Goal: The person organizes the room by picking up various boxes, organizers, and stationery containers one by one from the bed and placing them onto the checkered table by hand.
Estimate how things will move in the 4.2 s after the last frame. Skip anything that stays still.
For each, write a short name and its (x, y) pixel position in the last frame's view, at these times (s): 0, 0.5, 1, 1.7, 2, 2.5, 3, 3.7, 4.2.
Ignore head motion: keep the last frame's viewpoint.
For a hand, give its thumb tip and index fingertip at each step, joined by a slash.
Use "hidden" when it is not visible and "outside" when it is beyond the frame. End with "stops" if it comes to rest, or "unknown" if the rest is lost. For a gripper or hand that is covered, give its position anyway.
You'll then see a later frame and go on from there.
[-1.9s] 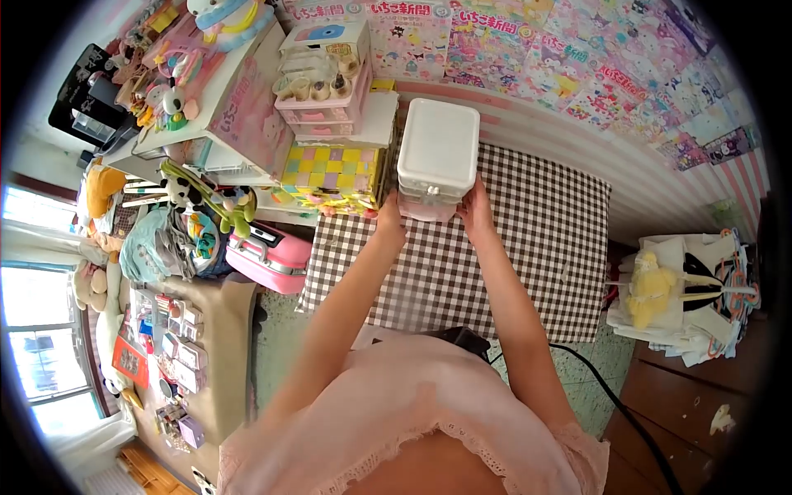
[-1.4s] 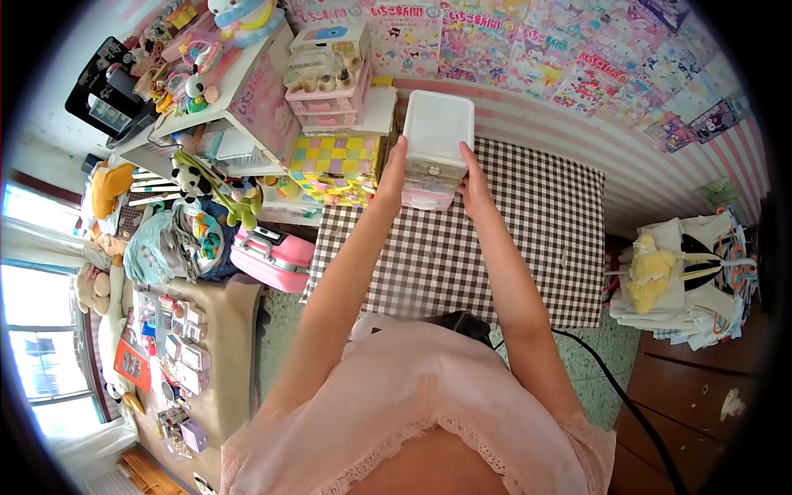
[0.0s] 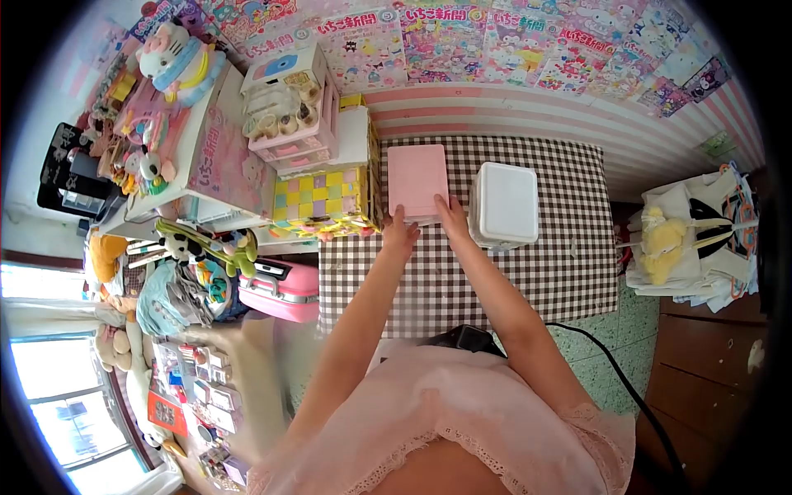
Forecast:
white mini drawer unit: (505, 205) (505, 205) (500, 206) (450, 135) (407, 127) (400, 120) stops
pink mini drawer unit: (417, 182) (402, 151) (412, 183) stops
left hand: (400, 205)/(398, 211) (393, 177)/(387, 178) (454, 201)/(445, 199) (436, 154)/(425, 149) (389, 141)/(388, 143) (374, 153)/(376, 150) (366, 157)/(376, 153) (369, 160)/(375, 156) (386, 181)/(373, 170)
right hand: (437, 193)/(440, 193) (419, 159)/(423, 160) (499, 179)/(520, 164) (481, 147)/(474, 146) (428, 122)/(426, 126) (419, 116)/(425, 124) (418, 118)/(428, 129) (424, 121)/(426, 129) (451, 151)/(440, 164)

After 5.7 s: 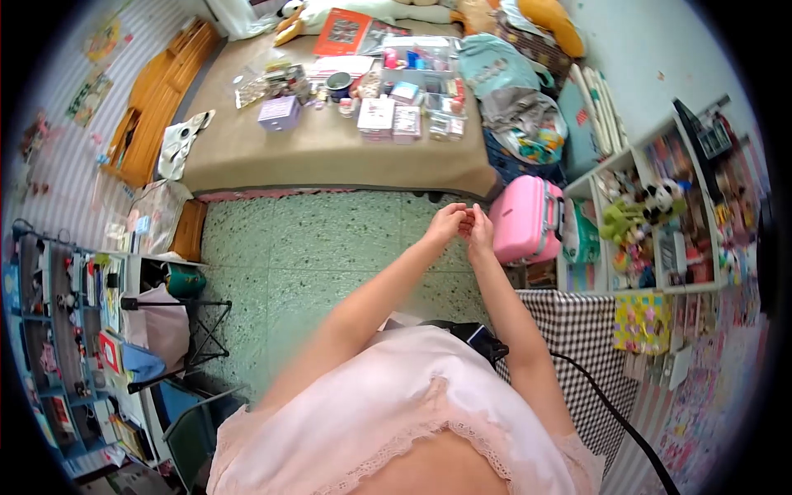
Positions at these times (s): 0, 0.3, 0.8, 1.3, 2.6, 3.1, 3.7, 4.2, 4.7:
purple box with beaded lid: (278, 113) (278, 113) (278, 113) (278, 113) (276, 118) (298, 102) (452, 257) (561, 416) (601, 439)
left hand: (466, 212)/(468, 205) (402, 182)/(405, 176) (352, 113)/(355, 114) (265, 111)/(261, 117) (264, 112)/(267, 120) (284, 90)/(288, 99) (449, 208)/(436, 222) (583, 393)/(565, 385) (614, 431)/(608, 418)
right hand: (478, 205)/(465, 212) (412, 175)/(405, 184) (357, 109)/(354, 115) (292, 99)/(296, 105) (286, 110)/(294, 119) (309, 97)/(317, 106) (464, 292)/(461, 295) (565, 457)/(557, 444) (606, 465)/(596, 456)

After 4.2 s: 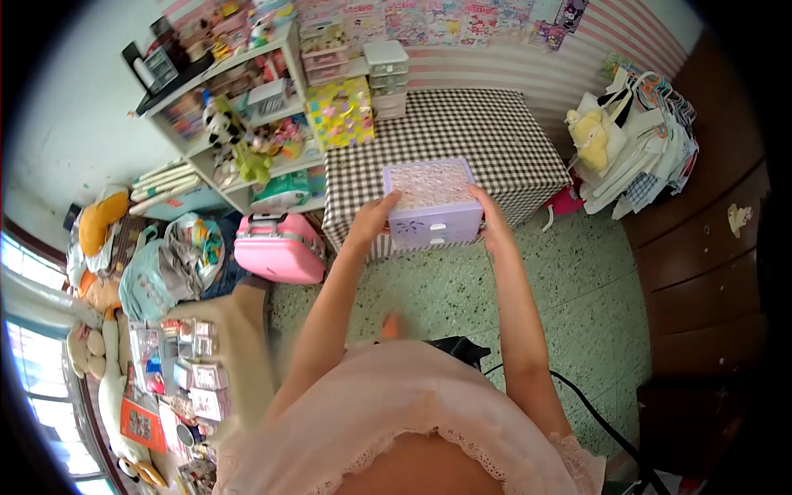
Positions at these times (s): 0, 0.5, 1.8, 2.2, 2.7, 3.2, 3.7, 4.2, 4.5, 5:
purple box with beaded lid: (432, 202) (468, 124) (421, 93) (421, 90) (424, 94) (424, 94) (424, 94) hidden hidden hidden
left hand: (396, 192)/(397, 208) (454, 114)/(444, 124) (409, 98)/(402, 103) (414, 93)/(415, 95) (419, 114)/(420, 119) (360, 148)/(365, 146) (247, 348)/(249, 337) (198, 434)/(197, 427) (202, 480)/(201, 473) outside
right hand: (475, 185)/(466, 194) (494, 107)/(487, 121) (441, 77)/(440, 87) (437, 83)/(442, 91) (446, 89)/(454, 88) (367, 119)/(364, 113) (244, 346)/(236, 341) (188, 433)/(185, 430) (195, 476)/(193, 473) outside

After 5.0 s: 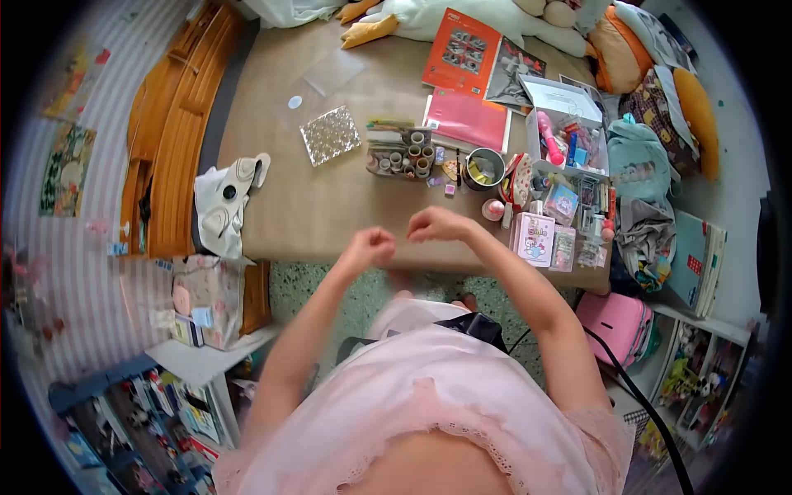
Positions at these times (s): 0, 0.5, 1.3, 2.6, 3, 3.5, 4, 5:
clear stationery organizer with tape rolls: (400, 151) (400, 151) (400, 151) (400, 151) (400, 151) (400, 156) (395, 156) (420, 188)
left hand: (393, 246)/(393, 244) (397, 327)/(395, 314) (362, 313)/(356, 307) (359, 291)/(365, 286) (353, 159)/(355, 165) (366, 157)/(367, 155) (364, 158)/(366, 153) (366, 168)/(369, 161)
right hand: (414, 238)/(411, 237) (424, 321)/(416, 314) (391, 219)/(392, 217) (425, 183)/(429, 186) (442, 174)/(446, 175) (436, 167)/(439, 168) (433, 166)/(435, 165) (461, 238)/(460, 239)

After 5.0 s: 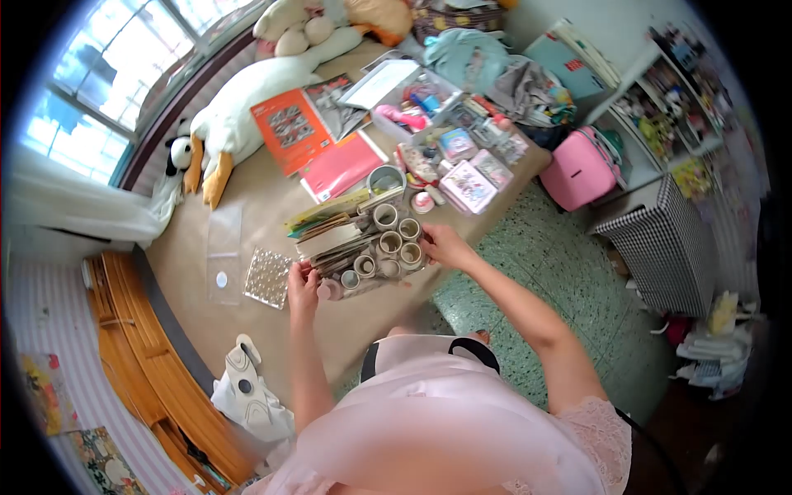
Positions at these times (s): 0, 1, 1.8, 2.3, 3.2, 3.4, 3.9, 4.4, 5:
clear stationery organizer with tape rolls: (361, 241) (688, 274) (731, 245) (737, 214) (725, 168) stops
left hand: (315, 269)/(312, 262) (663, 252)/(664, 249) (721, 227)/(719, 226) (726, 197)/(725, 196) (722, 146)/(717, 149) (724, 148)/(717, 150) (725, 154)/(719, 153) (720, 162)/(713, 158) (716, 171)/(710, 169)
right hand: (421, 240)/(422, 242) (686, 310)/(683, 311) (730, 268)/(727, 270) (739, 233)/(736, 235) (729, 184)/(726, 186) (728, 184)/(725, 186) (729, 184)/(726, 187) (728, 182)/(725, 184) (730, 191)/(723, 188)

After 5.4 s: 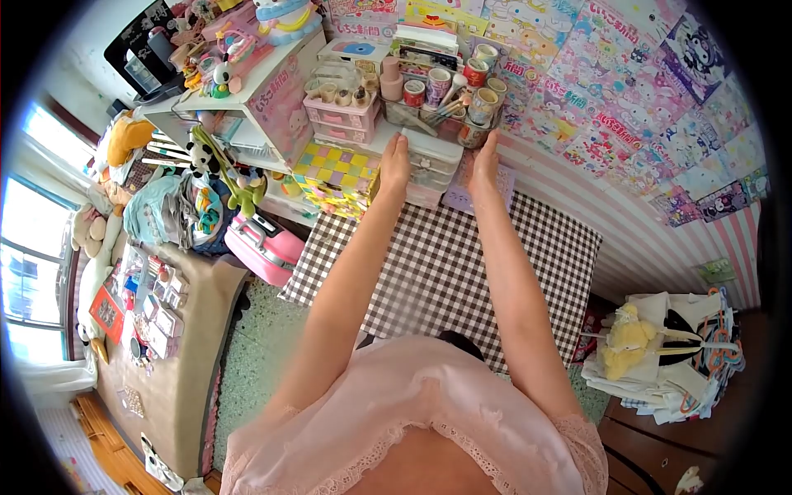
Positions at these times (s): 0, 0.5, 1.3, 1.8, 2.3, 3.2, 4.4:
left hand: (401, 137)/(399, 134) (405, 124)/(393, 115) (404, 182)/(400, 172) (286, 303)/(294, 290) (184, 404)/(184, 395) (150, 368)/(154, 366) (159, 353)/(166, 352)
right hand: (497, 130)/(483, 131) (497, 134)/(495, 132) (504, 177)/(483, 173) (301, 276)/(294, 291) (178, 390)/(187, 396) (150, 352)/(155, 356) (164, 344)/(174, 335)

